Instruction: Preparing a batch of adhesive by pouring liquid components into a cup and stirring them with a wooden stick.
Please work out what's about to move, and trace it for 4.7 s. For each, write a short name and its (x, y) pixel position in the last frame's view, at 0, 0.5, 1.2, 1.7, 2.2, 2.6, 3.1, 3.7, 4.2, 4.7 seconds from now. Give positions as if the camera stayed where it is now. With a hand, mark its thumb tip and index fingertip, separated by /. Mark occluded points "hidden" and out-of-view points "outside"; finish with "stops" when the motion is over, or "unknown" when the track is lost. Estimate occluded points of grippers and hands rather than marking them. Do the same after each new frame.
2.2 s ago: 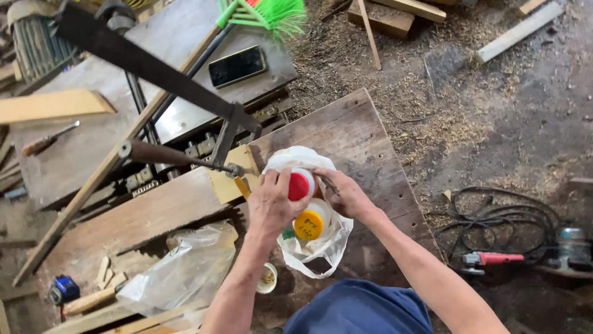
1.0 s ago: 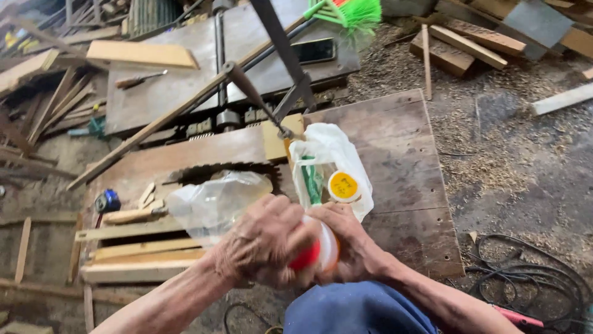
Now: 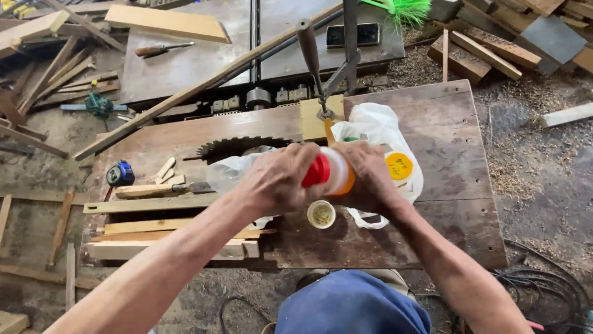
translucent bottle of amber liquid: (338, 173) (327, 199) (328, 223) (326, 228) (333, 237) (317, 233) (319, 236) (328, 219) (365, 204) (367, 202)
red screw cap: (317, 171) (310, 192) (311, 229) (311, 238) (323, 247) (306, 245) (304, 247) (296, 248) (296, 228) (296, 225)
left hand: (327, 192)/(314, 160) (311, 213)/(309, 185) (315, 213)/(303, 214) (304, 236)/(302, 225) (327, 258)/(310, 231) (292, 225)/(293, 248) (312, 240)/(299, 245) (284, 220)/(297, 246) (303, 224)/(295, 220) (324, 157)/(324, 151)
right hand: (330, 199)/(333, 149) (325, 218)/(331, 177) (335, 242)/(324, 202) (338, 234)/(321, 209) (338, 265)/(320, 221) (319, 242)/(313, 212) (331, 242)/(318, 216) (326, 233)/(327, 200) (350, 219)/(364, 183) (352, 221)/(366, 183)

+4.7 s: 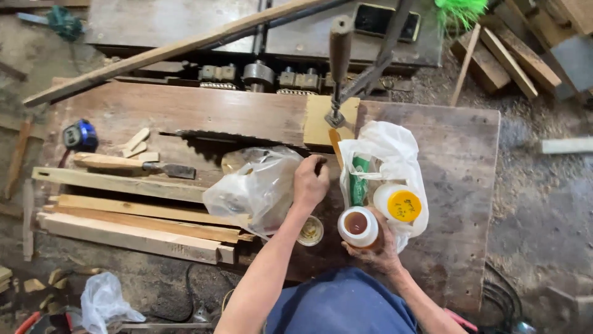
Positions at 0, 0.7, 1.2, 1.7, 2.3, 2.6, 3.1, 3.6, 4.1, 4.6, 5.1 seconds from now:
translucent bottle of amber liquid: (360, 229) (356, 231) (354, 242) (349, 239) (349, 237) (348, 237) (343, 240) (345, 239) (342, 238) (345, 249) (345, 242)
flat wooden stirring stick: (337, 149) (313, 166) (276, 255) (279, 251) (284, 253) (279, 255) (285, 251) (295, 251) (300, 246) (295, 243) (295, 240)
left hand: (324, 166)/(324, 158) (307, 179)/(308, 180) (265, 261)/(266, 261) (275, 270)/(275, 259) (286, 268)/(282, 254) (282, 267)/(277, 252) (288, 264)/(286, 249) (297, 262)/(296, 248) (301, 257)/(300, 247) (300, 257)/(293, 242) (296, 254)/(292, 242)
right hand: (340, 244)/(364, 209) (340, 247)/(358, 208) (355, 265)/(351, 219) (355, 263)/(349, 218) (356, 262)/(351, 216) (355, 263)/(352, 216) (344, 263)/(348, 217) (350, 264)/(350, 218) (339, 263)/(347, 217) (335, 264)/(347, 226) (333, 258)/(345, 216)

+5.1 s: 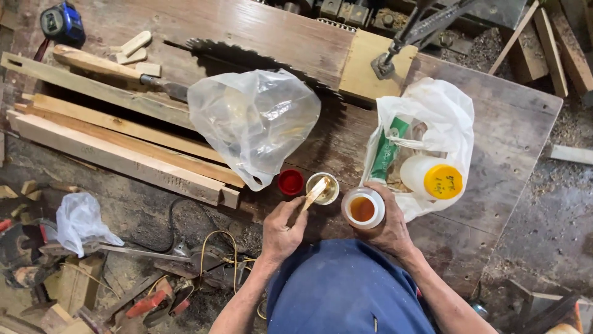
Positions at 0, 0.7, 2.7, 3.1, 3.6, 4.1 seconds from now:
translucent bottle of amber liquid: (363, 209) (367, 212) (371, 204) (371, 220) (370, 211) (364, 215)
right hand: (346, 222)/(369, 181) (352, 223)/(377, 187) (378, 184)/(377, 184) (348, 234)/(373, 198) (352, 229)/(371, 188) (349, 231)/(368, 191)

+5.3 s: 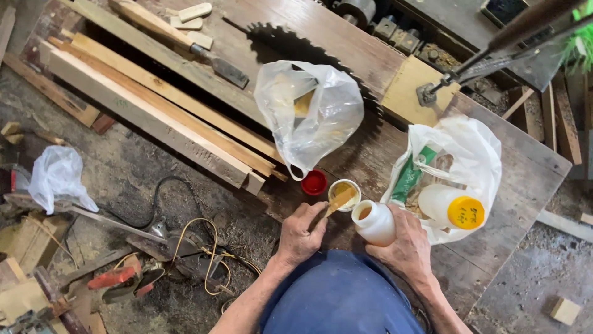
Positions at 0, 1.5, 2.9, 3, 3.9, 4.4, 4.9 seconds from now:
right hand: (368, 248)/(388, 205) (359, 221)/(387, 203) (378, 216)/(393, 202) (380, 217)/(393, 202) (363, 241)/(393, 203) (361, 242)/(388, 205) (358, 241)/(384, 204)

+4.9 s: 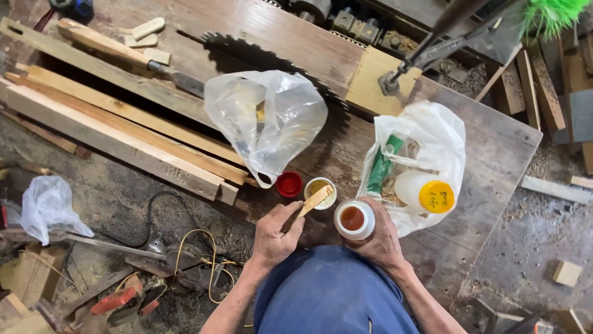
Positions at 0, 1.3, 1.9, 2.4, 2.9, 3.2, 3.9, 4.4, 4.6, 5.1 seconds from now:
translucent bottle of amber liquid: (355, 221) (354, 216) (354, 213) (351, 213) (349, 212) (358, 216) (363, 211) stops
flat wooden stirring stick: (312, 202) (304, 204) (305, 205) (312, 206) (312, 205) (310, 199) (314, 202) (306, 221) stops
left hand: (304, 216)/(304, 203) (300, 218)/(297, 203) (300, 218)/(297, 201) (308, 220)/(305, 204) (307, 218)/(304, 201) (304, 212)/(301, 200) (305, 211)/(306, 202) (284, 200)/(298, 174) (282, 194)/(300, 171) (344, 218)/(362, 200)
right hand: (338, 237)/(359, 197) (352, 241)/(362, 198) (351, 236)/(364, 194) (344, 233)/(361, 193) (343, 234)/(356, 194) (342, 233)/(364, 192) (344, 223)/(372, 189) (349, 225)/(376, 195) (349, 227)/(376, 194) (347, 229)/(371, 191)

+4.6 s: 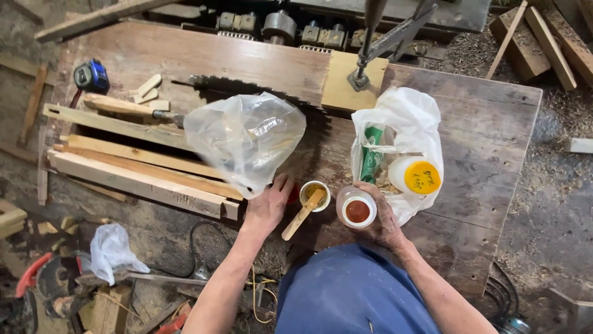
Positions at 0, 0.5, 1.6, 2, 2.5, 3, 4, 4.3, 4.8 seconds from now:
translucent bottle of amber liquid: (356, 207) (356, 210) (363, 209) (359, 211) (372, 211) (402, 153) (373, 192) (372, 199) (356, 183)
red screw cap: (293, 193) hidden (359, 205) (353, 211) (350, 206) (379, 148) (341, 161) (327, 180) (359, 205)
white plastic bag of supplies: (397, 152) (397, 152) (397, 152) (397, 152) (398, 159) (427, 168) (450, 165) stops
left hand: (280, 203)/(290, 179) (333, 215)/(345, 194) (378, 219)/(357, 202) (364, 225)/(362, 200) (362, 222)/(363, 197) (384, 167)/(401, 140) (370, 168)/(345, 154) (371, 173)/(336, 168) (348, 130)/(335, 150)
right hand: (344, 223)/(362, 186) (345, 226)/(360, 185) (339, 228)/(352, 188) (338, 229)/(354, 193) (381, 217)/(380, 206) (450, 196)/(447, 186) (352, 220)/(389, 169) (359, 227)/(375, 168) (349, 204)/(365, 157)

